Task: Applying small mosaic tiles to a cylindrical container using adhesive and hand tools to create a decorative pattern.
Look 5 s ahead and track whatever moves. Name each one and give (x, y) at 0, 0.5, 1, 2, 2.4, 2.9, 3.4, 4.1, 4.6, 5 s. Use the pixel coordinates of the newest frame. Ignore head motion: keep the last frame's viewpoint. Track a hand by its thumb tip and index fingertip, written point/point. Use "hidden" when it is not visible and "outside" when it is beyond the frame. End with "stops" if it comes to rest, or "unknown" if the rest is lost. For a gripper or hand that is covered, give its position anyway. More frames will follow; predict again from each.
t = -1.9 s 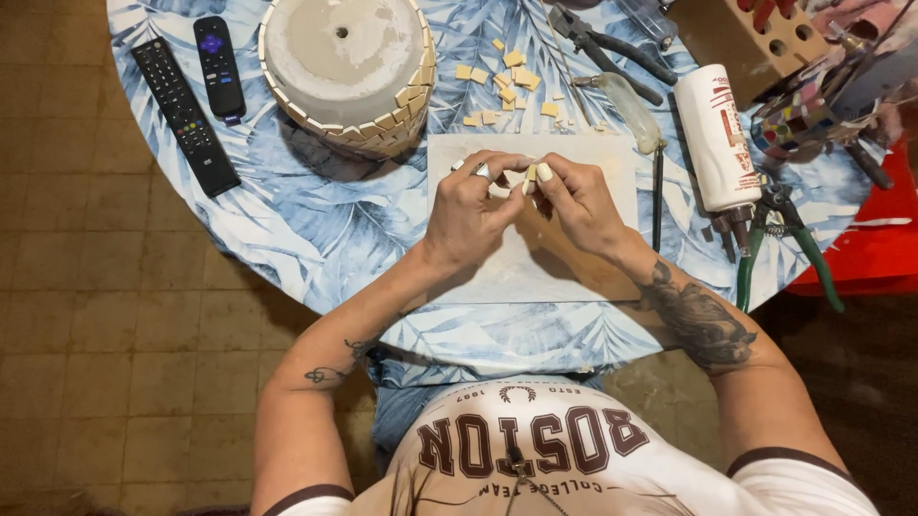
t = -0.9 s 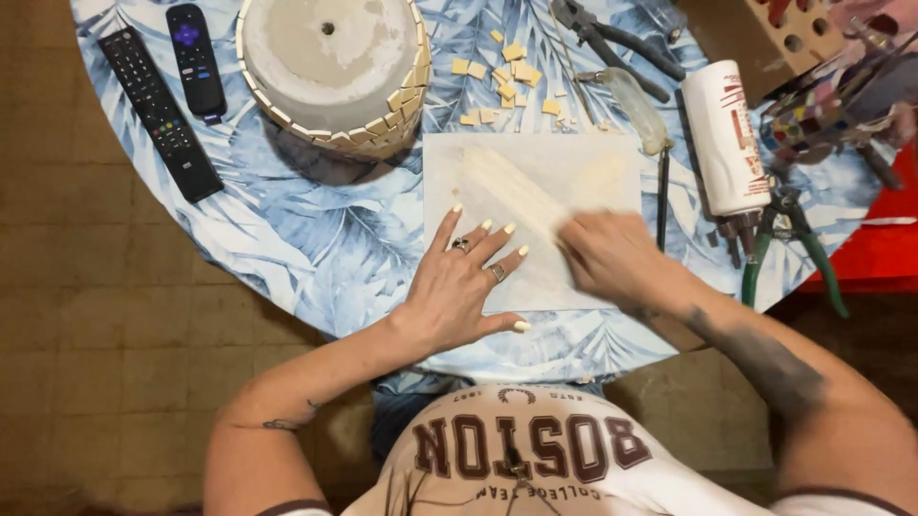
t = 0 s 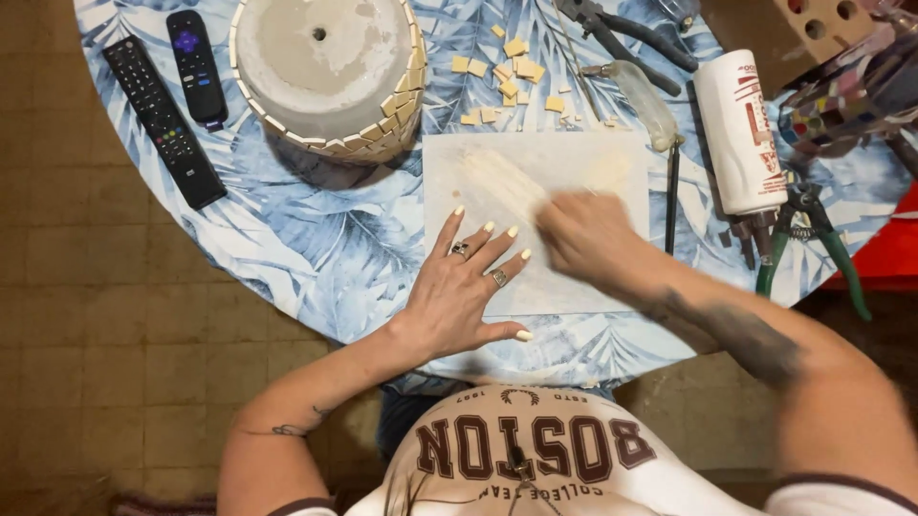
left hand: (533, 338)/(525, 259) (531, 339)/(525, 258) (531, 335)/(522, 258) (548, 259)/(561, 232) (557, 254)/(562, 230) (554, 296)/(551, 256) (552, 341)/(540, 269) (547, 349)/(539, 270) stops
right hand: (544, 225)/(552, 229) (599, 274)/(606, 276) (595, 270)/(606, 273) (585, 214)/(577, 244) (573, 220)/(576, 250) (578, 250)/(588, 264) (487, 171)/(495, 175) (473, 156)/(480, 162) (529, 211)/(538, 211) (595, 278)/(608, 281)

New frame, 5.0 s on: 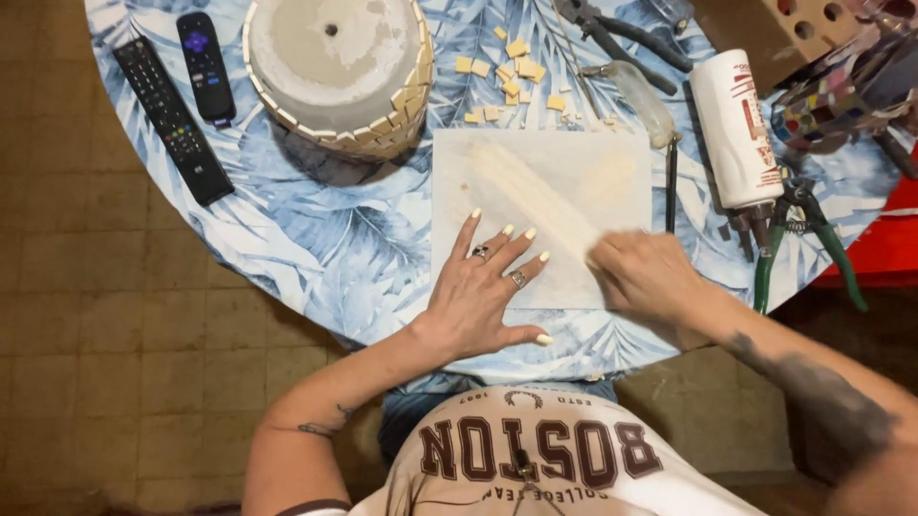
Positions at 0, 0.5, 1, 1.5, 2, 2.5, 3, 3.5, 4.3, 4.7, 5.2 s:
small yellow mosaic tile: hidden hidden hidden hidden hidden (569, 222) (566, 230) hidden hidden hidden (566, 240)
left hand: (552, 341)/(544, 262) (552, 338)/(543, 259) (554, 342)/(544, 263) (553, 345)/(544, 261) (559, 330)/(546, 260) (569, 255)/(563, 209) (560, 252)/(560, 222) (538, 308)/(536, 264) (551, 339)/(534, 264) (556, 335)/(539, 266) (567, 263)/(559, 235)
right hand: (598, 269)/(611, 272) (515, 189)/(529, 193) (478, 163)/(489, 167) (548, 216)/(560, 219) (625, 270)/(635, 275) (569, 214)/(576, 249) (569, 219)/(567, 249) (575, 252)/(584, 253) (491, 195)/(499, 193) (613, 281)/(619, 283) (575, 230)/(564, 259)

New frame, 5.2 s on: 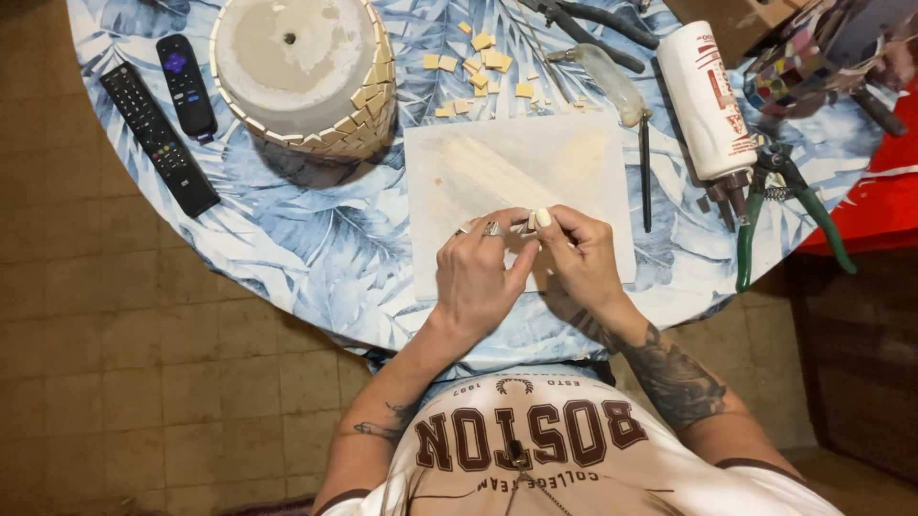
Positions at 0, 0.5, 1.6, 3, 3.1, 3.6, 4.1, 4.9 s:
small yellow mosaic tile: (531, 222) (531, 227) hidden (523, 225) (522, 229) (521, 231) (520, 231) (514, 246)
left hand: (535, 245)/(524, 218) (522, 238)/(526, 224) (537, 316)/(518, 253) (523, 247)/(515, 216) (522, 250)/(517, 220) (515, 245)/(516, 224) (514, 251)/(519, 223) (511, 256)/(522, 229)
right hand: (537, 212)/(530, 241) (548, 213)/(531, 244) (455, 170)/(459, 170) (528, 213)/(531, 252) (527, 213)/(530, 254) (528, 220)/(526, 256) (526, 241)/(510, 246) (512, 245)/(518, 272)

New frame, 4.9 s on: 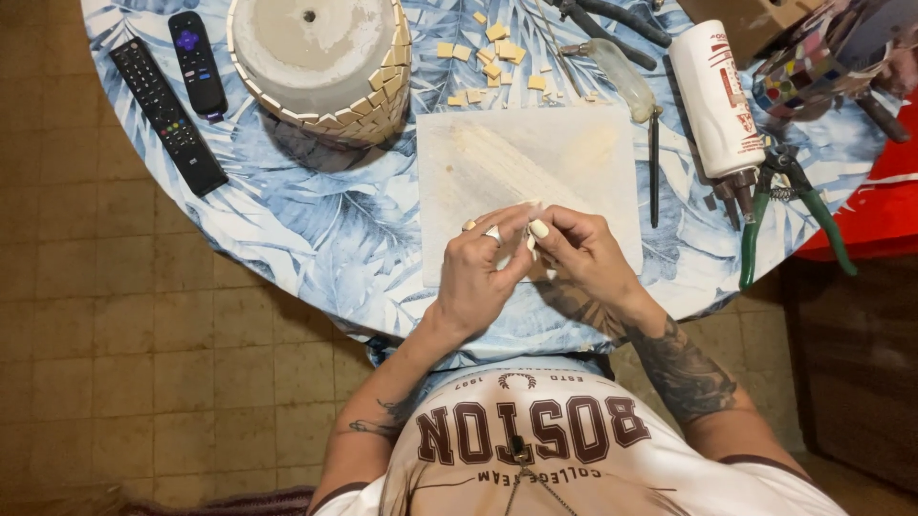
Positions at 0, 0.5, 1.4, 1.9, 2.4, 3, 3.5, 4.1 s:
small yellow mosaic tile: (529, 231) hidden hidden hidden hidden hidden hidden (530, 203)
left hand: (526, 240)/(538, 213) (529, 295)/(519, 250) (536, 322)/(517, 251) (534, 323)/(516, 251) (535, 326)/(516, 250) (533, 323)/(516, 249) (533, 330)/(514, 249) (529, 225)/(527, 178)
right hand: (527, 229)/(531, 257) (540, 229)/(553, 232) (460, 156)/(469, 157) (523, 206)/(531, 213) (579, 247)/(590, 256) (577, 245)/(589, 250) (516, 193)/(529, 197) (537, 199)/(528, 225)

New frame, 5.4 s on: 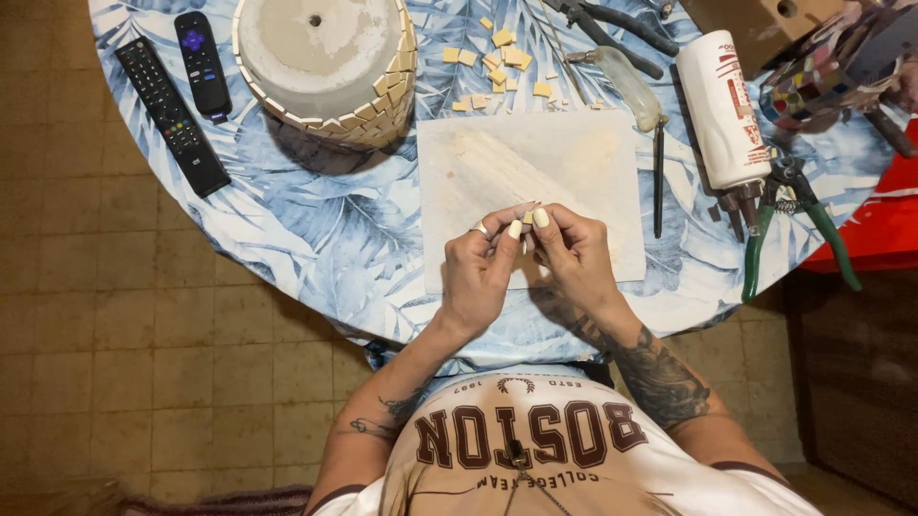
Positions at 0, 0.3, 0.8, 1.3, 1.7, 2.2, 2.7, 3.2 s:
left hand: (510, 231)/(528, 213) (515, 227)/(524, 198) (522, 283)/(526, 245) (523, 303)/(521, 254) (537, 277)/(532, 228) (534, 238)/(541, 199) (532, 242)/(538, 203) (528, 245)/(541, 207)
right hand: (536, 206)/(522, 240) (533, 209)/(520, 240) (568, 238)/(577, 242) (478, 166)/(484, 162) (591, 252)/(594, 261) (557, 209)/(542, 239) (541, 221)/(538, 241) (554, 212)/(544, 252)

